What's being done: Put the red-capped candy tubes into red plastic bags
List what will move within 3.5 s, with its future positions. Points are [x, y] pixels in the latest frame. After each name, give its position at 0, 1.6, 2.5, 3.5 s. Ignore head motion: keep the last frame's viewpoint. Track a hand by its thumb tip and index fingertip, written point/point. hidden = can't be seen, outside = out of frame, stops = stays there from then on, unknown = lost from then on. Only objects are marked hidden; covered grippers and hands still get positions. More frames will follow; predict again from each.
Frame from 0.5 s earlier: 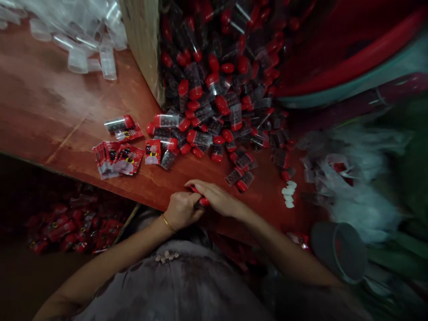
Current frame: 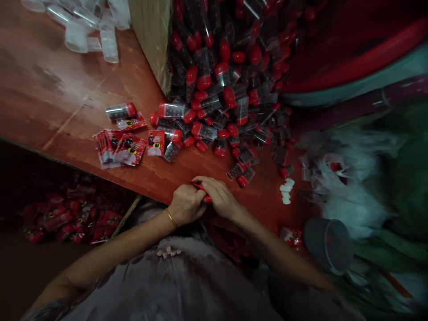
red printed plastic bag: [202, 191] [192, 178] [200, 177] [200, 175]
red-capped candy tube: [205, 198] hidden [191, 182] [183, 185]
left hand: [206, 200]/[204, 198] [206, 195]/[210, 187] [211, 185]/[205, 189] [204, 185]/[196, 181]
right hand: [203, 182]/[191, 182] [193, 170]/[190, 175] [210, 174]/[198, 160] [199, 182]/[196, 184]

